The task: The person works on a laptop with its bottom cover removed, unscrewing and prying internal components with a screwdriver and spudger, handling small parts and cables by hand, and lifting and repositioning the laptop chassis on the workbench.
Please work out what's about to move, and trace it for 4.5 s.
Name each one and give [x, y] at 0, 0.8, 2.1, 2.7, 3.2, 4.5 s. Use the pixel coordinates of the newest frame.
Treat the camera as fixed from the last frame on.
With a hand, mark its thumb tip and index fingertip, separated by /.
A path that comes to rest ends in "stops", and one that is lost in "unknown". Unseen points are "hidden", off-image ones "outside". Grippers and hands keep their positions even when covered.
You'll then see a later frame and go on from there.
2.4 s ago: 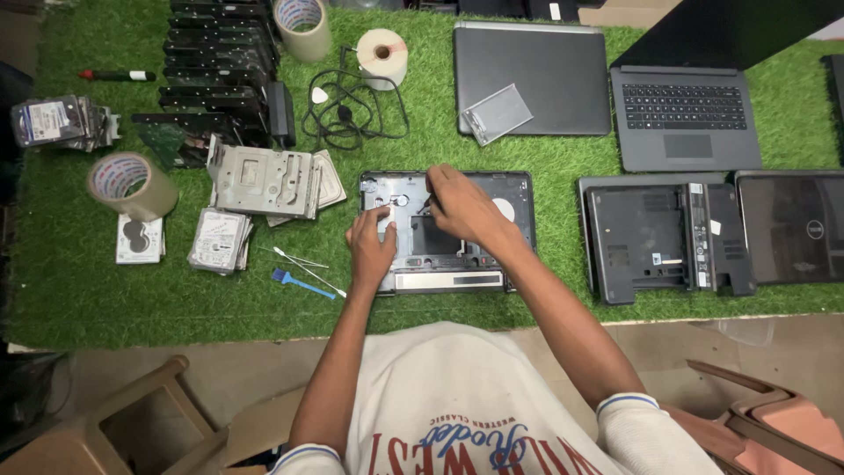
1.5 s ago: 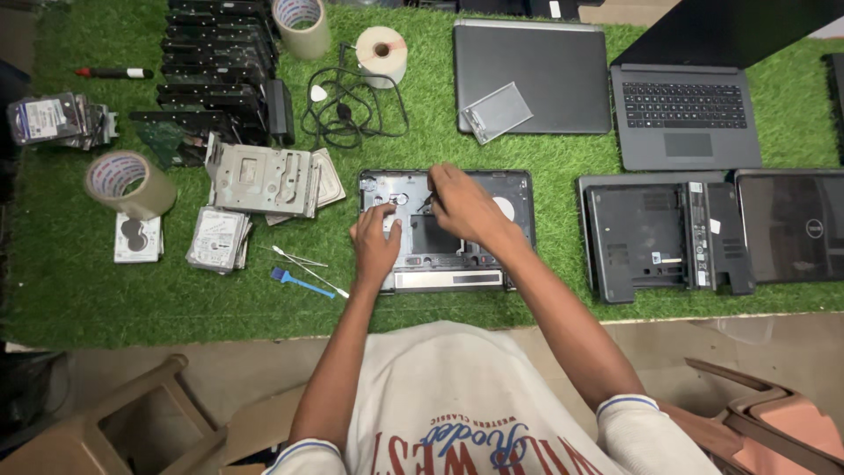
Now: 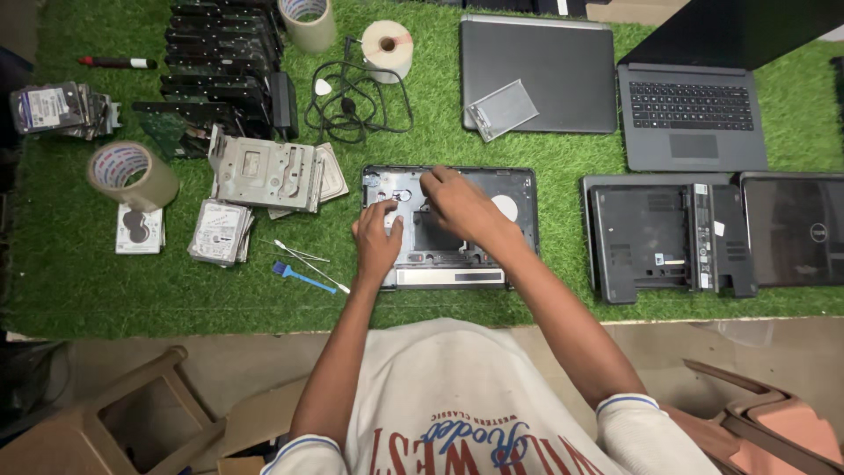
black and green handled screwdriver: [427, 201] [428, 197] [618, 330] [613, 314] [556, 255] [553, 257]
left hand: [400, 220]/[393, 205] [405, 215]/[399, 201] [605, 232]/[608, 224] [600, 232]/[609, 212] [399, 227]/[399, 214] [433, 212]/[437, 207]
right hand: [437, 207]/[429, 189] [437, 202]/[434, 188] [612, 334]/[625, 330] [607, 316]/[620, 311] [551, 265]/[562, 269] [548, 262]/[559, 264]

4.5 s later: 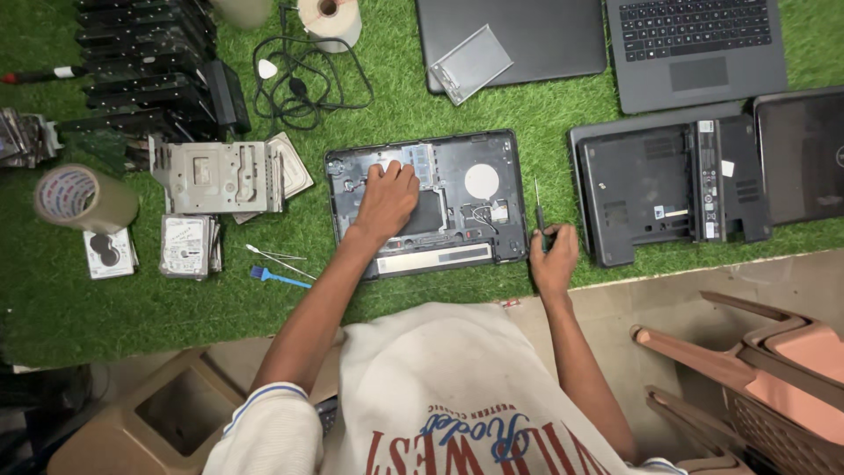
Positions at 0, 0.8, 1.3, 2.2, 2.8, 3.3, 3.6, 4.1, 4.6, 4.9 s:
black and green handled screwdriver: [542, 224] [541, 222] [542, 223] [541, 223] [566, 223] [595, 221] [588, 216] [588, 203] [543, 207] [493, 233]
left hand: [407, 194]/[410, 188] [404, 196]/[409, 189] [408, 195]/[409, 186] [408, 195]/[409, 183] [389, 210]/[382, 194] [322, 239]/[311, 224] stops
right hand: [537, 230]/[549, 231] [537, 230]/[549, 231] [536, 229]/[551, 230] [536, 229]/[551, 229] [565, 226]/[576, 226] [597, 213]/[609, 220] [591, 205]/[602, 213] [579, 192]/[597, 199] [539, 200]/[555, 203] [488, 226]/[502, 227]

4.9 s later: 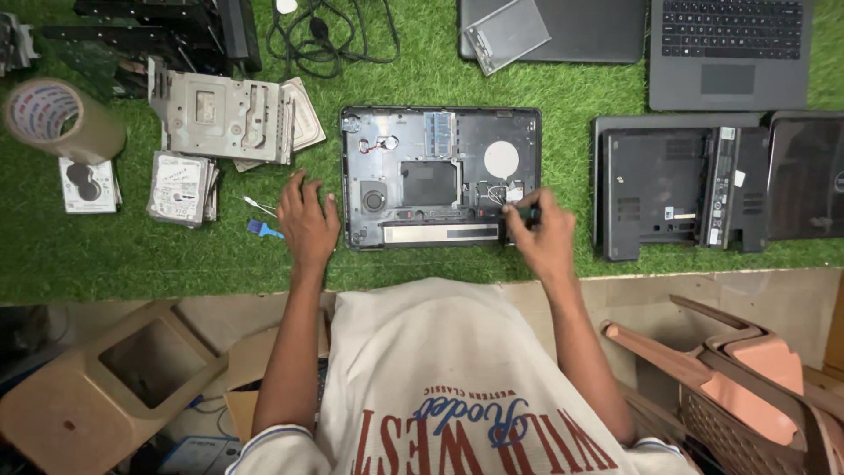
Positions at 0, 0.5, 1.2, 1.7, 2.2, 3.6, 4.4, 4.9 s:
black and green handled screwdriver: [512, 214] [503, 213] [503, 211] [469, 196] [456, 204] [477, 197] [472, 204] hidden
left hand: [329, 198]/[317, 181] [330, 199]/[317, 182] [329, 198]/[317, 182] [330, 198]/[318, 182] [383, 195]/[379, 176] [334, 200]/[323, 178] stops
right hand: [508, 206]/[522, 209] [495, 207]/[514, 208] [494, 207]/[509, 207] [464, 193]/[484, 193] [467, 213]/[459, 195] [464, 196]/[490, 197] [455, 205]/[478, 206] [466, 232]/[454, 204]

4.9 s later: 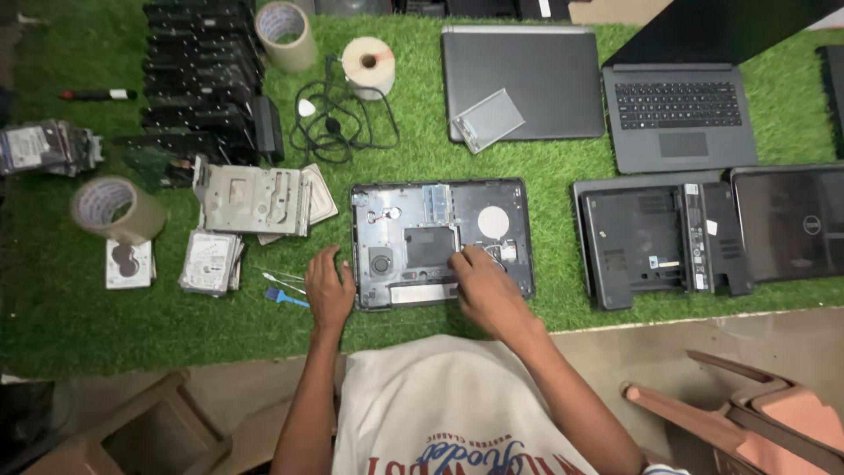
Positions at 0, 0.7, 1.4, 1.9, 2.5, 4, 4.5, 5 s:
right hand: [465, 285]/[453, 261] [480, 287]/[464, 260] [459, 258]/[478, 260] [469, 291]/[451, 265] [469, 264]/[471, 252] [483, 270]/[468, 250] [470, 260]/[484, 256] [478, 266]/[486, 256]

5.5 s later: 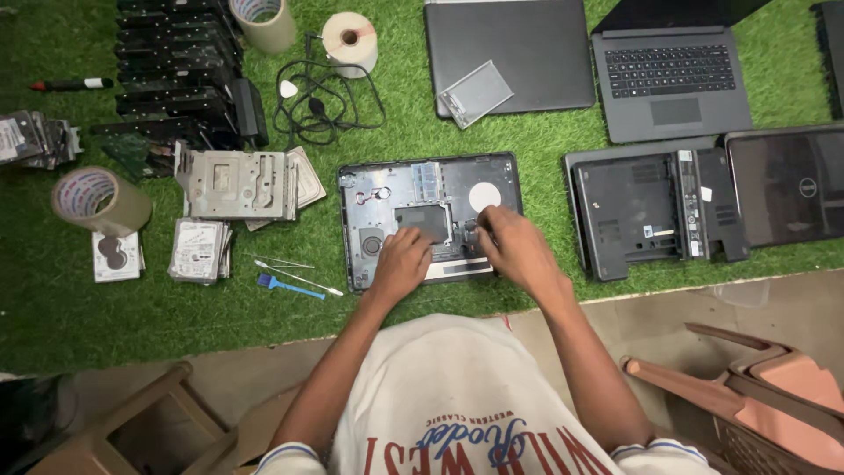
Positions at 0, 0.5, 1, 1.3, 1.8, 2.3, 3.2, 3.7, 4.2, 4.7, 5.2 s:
black and green handled screwdriver: [477, 226] [469, 202] [456, 191] [443, 182] [443, 186] stops
left hand: [429, 253]/[430, 242] [431, 247]/[430, 233] [430, 245]/[432, 230] [427, 247]/[429, 232] [428, 248]/[431, 233] [428, 248]/[430, 234] [432, 240]/[431, 232] [452, 220]/[446, 229] stops
right hand: [479, 232]/[485, 223] [472, 206]/[479, 199] [450, 186]/[470, 185] [446, 178]/[450, 168] [432, 180]/[454, 170] [453, 191]/[447, 178] [459, 194]/[450, 178] [440, 180]/[461, 173] [460, 191]/[445, 176] [453, 190]/[451, 174] [434, 189]/[449, 170]

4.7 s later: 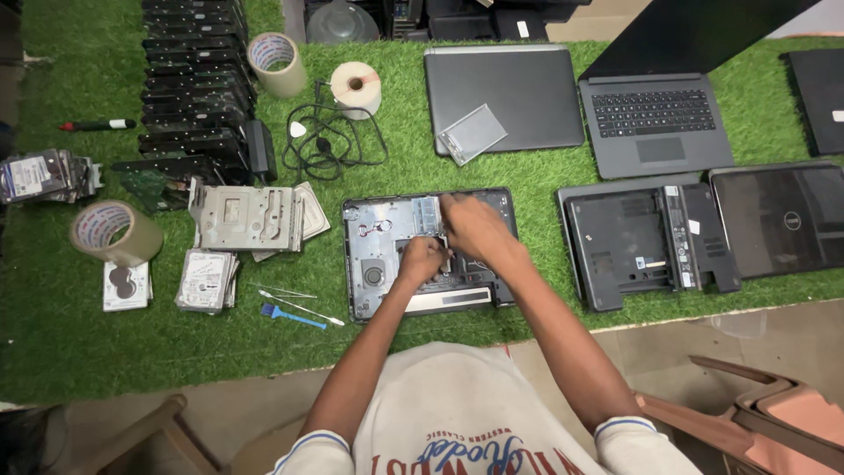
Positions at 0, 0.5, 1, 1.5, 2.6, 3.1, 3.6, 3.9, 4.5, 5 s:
black and green handled screwdriver: [446, 224] [443, 224] [445, 225] [446, 219] [454, 223] [487, 218] [473, 226] [472, 226] [470, 228] [463, 229]
right hand: [451, 223]/[449, 208] [433, 222]/[447, 204] [457, 236]/[445, 212] [449, 219]/[451, 202] [454, 214]/[463, 208] [497, 210]/[506, 207] [480, 217]/[489, 216] [480, 218]/[489, 218] [477, 221]/[483, 218] [468, 225]/[477, 221]

